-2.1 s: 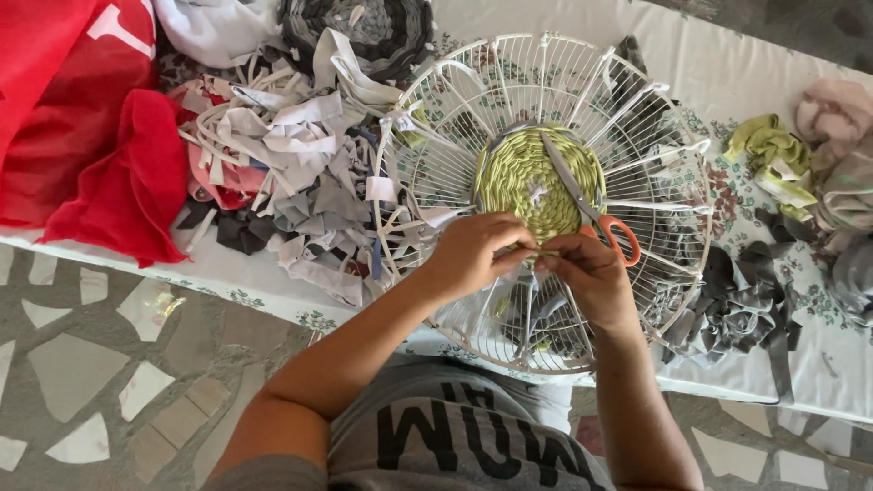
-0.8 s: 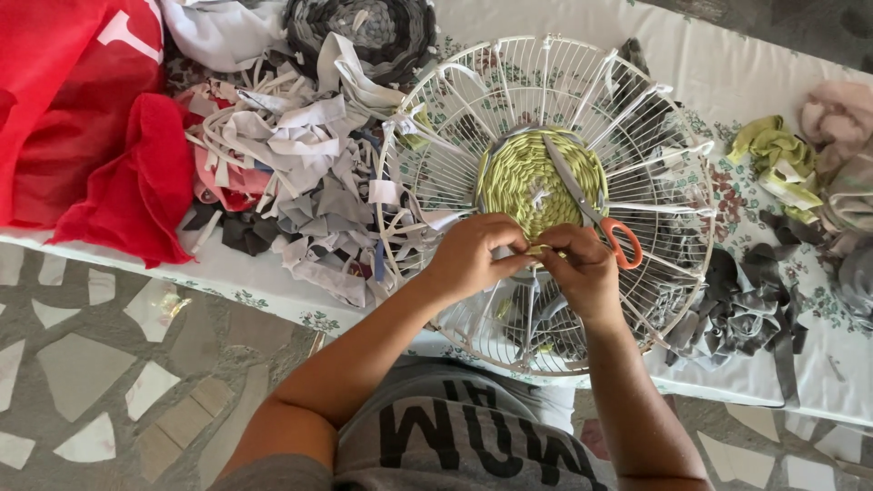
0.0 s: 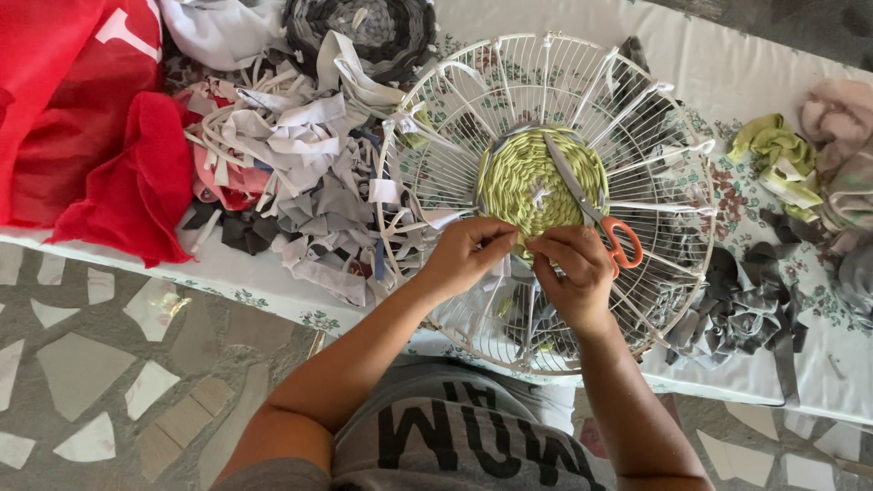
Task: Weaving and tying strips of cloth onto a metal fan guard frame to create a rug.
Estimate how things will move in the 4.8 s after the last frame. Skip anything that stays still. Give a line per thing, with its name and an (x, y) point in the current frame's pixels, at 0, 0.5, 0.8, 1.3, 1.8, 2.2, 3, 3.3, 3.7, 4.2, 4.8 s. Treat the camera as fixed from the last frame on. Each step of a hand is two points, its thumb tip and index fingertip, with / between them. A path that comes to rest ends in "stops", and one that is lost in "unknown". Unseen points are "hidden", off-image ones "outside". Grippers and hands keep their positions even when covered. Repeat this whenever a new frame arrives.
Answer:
orange-handled scissors: (592, 213) (592, 213) (592, 213) (581, 220) (553, 263) (546, 264) (544, 261) (544, 261) (544, 262) (540, 259) (561, 255)
green cloth strip: (522, 245) (526, 244) (526, 247) (514, 240) (504, 231) (496, 224) (495, 221) (495, 220) (494, 220) (494, 215) (510, 222)
left hand: (508, 246)/(518, 244) (508, 250)/(518, 241) (515, 258)/(520, 242) (506, 243)/(511, 238) (504, 236)/(506, 231) (496, 235)/(502, 225) (498, 232)/(501, 234) (500, 232)/(502, 233) (497, 233)/(496, 236) (500, 227)/(503, 227) (514, 223)/(513, 222)
right hand: (538, 242)/(532, 245) (536, 242)/(533, 230) (528, 246)/(530, 243) (583, 262)/(592, 227) (552, 318)/(561, 260) (560, 306)/(555, 255) (557, 300)/(550, 256) (557, 300)/(551, 256) (555, 303)/(550, 256) (551, 303)/(552, 258) (563, 286)/(571, 252)

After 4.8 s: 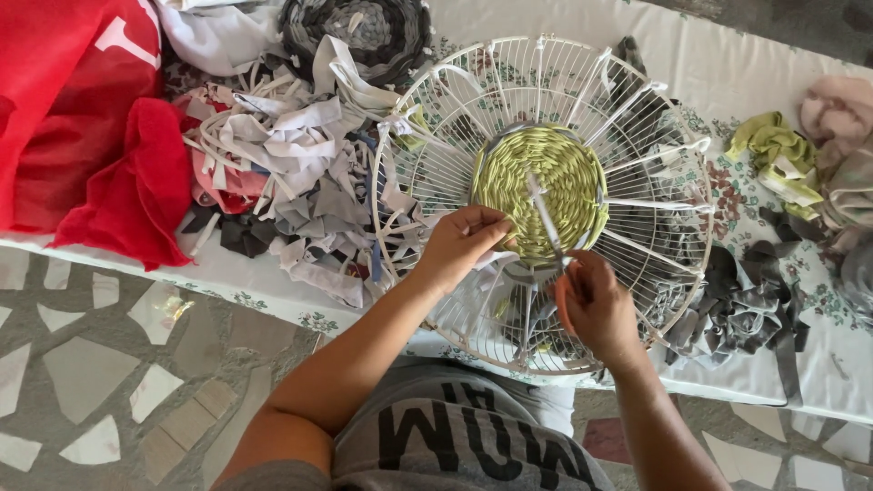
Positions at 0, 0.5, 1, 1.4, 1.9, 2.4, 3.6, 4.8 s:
orange-handled scissors: (561, 256) (585, 231) stops
white cloth strip: (494, 262) (494, 262) (494, 262) (525, 271) (540, 278) (514, 278) (541, 279) (549, 235)
green cloth strip: (509, 224) (527, 242) (529, 236) (530, 235) (505, 228) hidden hidden (531, 256)
left hand: (513, 224)/(512, 224) (518, 244)/(518, 246) (515, 238)/(508, 215) (536, 238)/(531, 228) (537, 284)/(533, 263) (516, 262)/(520, 253) (537, 280)/(538, 268) (520, 249)/(529, 240)
right hand: (563, 287)/(571, 253) (519, 260)/(533, 235) (542, 235)/(535, 234) (536, 231)/(524, 230) (562, 228)/(559, 225) (550, 235)/(546, 230) (552, 237)/(546, 236) (542, 241)/(539, 241)

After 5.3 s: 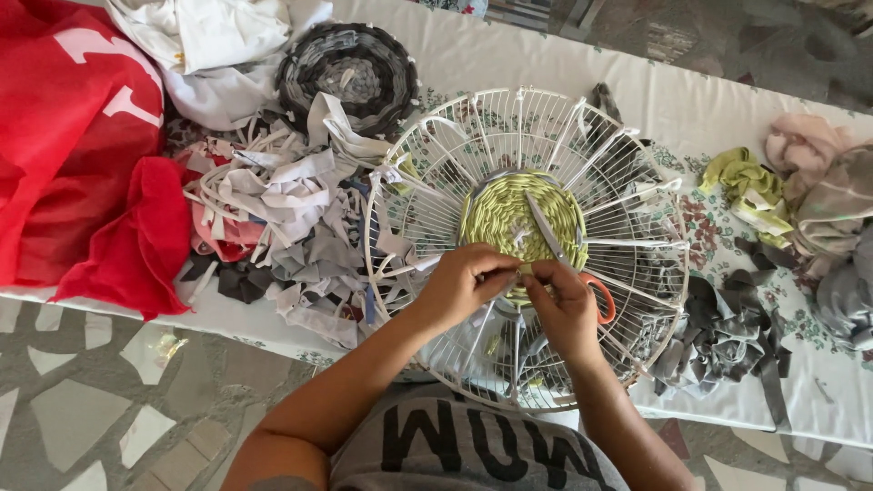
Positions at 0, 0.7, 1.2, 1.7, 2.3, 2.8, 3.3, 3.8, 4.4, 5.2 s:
white cloth strip: (524, 270) (524, 286) (539, 283) (532, 273) (531, 276) (537, 276) (530, 280) (541, 274) (543, 278) (519, 271)
green cloth strip: (518, 280) (522, 291) (531, 294) (526, 291) (523, 293) (522, 290) (520, 288) (524, 284) (522, 281) (502, 271)
left hand: (511, 279)/(519, 265) (513, 281)/(522, 281) (516, 299)/(517, 298) (517, 295)/(516, 291) (515, 292)/(513, 290) (509, 287)/(508, 282) (516, 279)/(518, 273) (526, 284)/(525, 273) (529, 288)/(529, 277) (492, 263)/(493, 259)
right hand: (523, 279)/(525, 276) (522, 287)/(521, 278) (557, 271)/(547, 273) (550, 279)/(556, 266) (521, 292)/(526, 276) (558, 262)/(548, 265) (547, 271)/(541, 275) (564, 270)/(557, 274) (539, 297)/(543, 275) (518, 279)/(519, 282)

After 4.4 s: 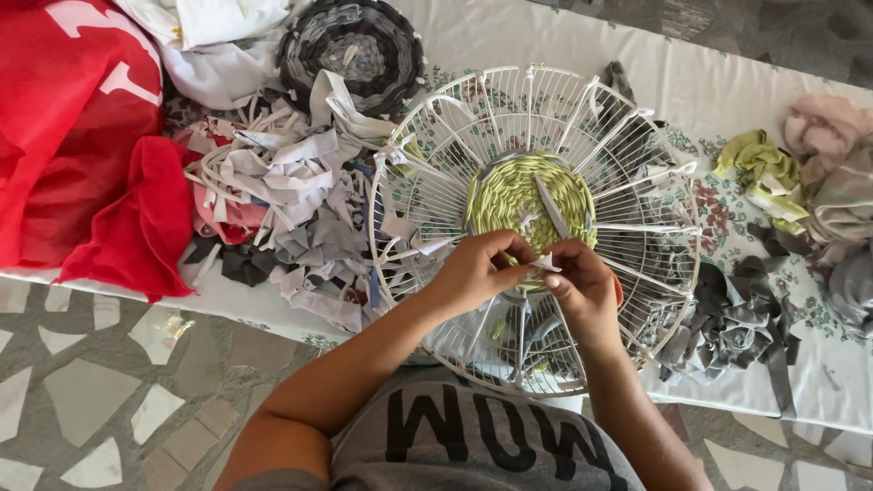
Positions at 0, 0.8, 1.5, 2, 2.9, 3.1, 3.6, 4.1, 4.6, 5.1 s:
white cloth strip: (543, 263) (519, 256) (511, 245) (507, 250) (525, 237) (518, 242) (544, 236) (526, 251) (532, 241) (541, 238)
green cloth strip: (521, 266) (501, 256) (493, 248) (474, 252) (476, 244) (479, 246) (488, 252) (481, 247) (475, 242) (475, 238)
left hand: (528, 274)/(528, 262) (491, 248)/(492, 244) (488, 236)/(493, 238) (456, 245)/(449, 263) (459, 236)/(453, 251) (485, 247)/(483, 260) (481, 249)/(480, 265) (499, 246)/(499, 260) (469, 240)/(468, 255) (437, 228)/(440, 242)
right hand: (539, 283)/(544, 260) (518, 265)/(518, 268) (508, 271)/(500, 270) (539, 270)/(535, 266) (555, 256)/(556, 248) (526, 270)/(522, 263) (582, 246)/(582, 251) (539, 263)/(534, 260) (555, 272)/(555, 265) (625, 254)/(627, 252)

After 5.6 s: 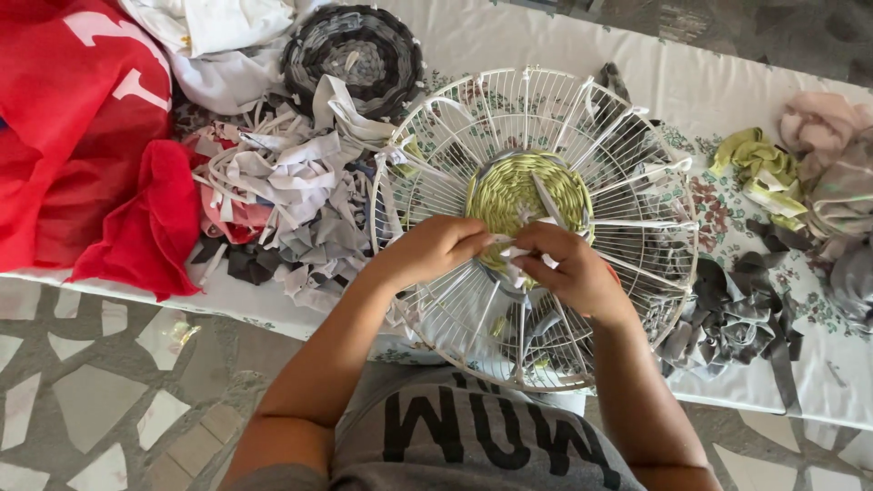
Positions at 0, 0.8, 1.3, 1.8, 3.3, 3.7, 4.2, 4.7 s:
white cloth strip: (514, 258) (543, 229) (557, 243) (552, 238) (537, 234) (536, 237) (536, 243) (541, 244)
left hand: (483, 243)/(478, 254) (421, 146)/(414, 173) (545, 253)/(551, 224) (544, 256)/(549, 244) (528, 254)/(527, 243) (530, 254)/(529, 243) (532, 247)/(529, 239) (535, 258)/(534, 246)
right hand: (522, 261)/(513, 252) (632, 216)/(630, 221) (568, 243)/(568, 241) (560, 250)/(559, 247) (542, 256)/(551, 247) (539, 257)/(542, 250) (540, 254)/(542, 250) (544, 257)/(550, 250)

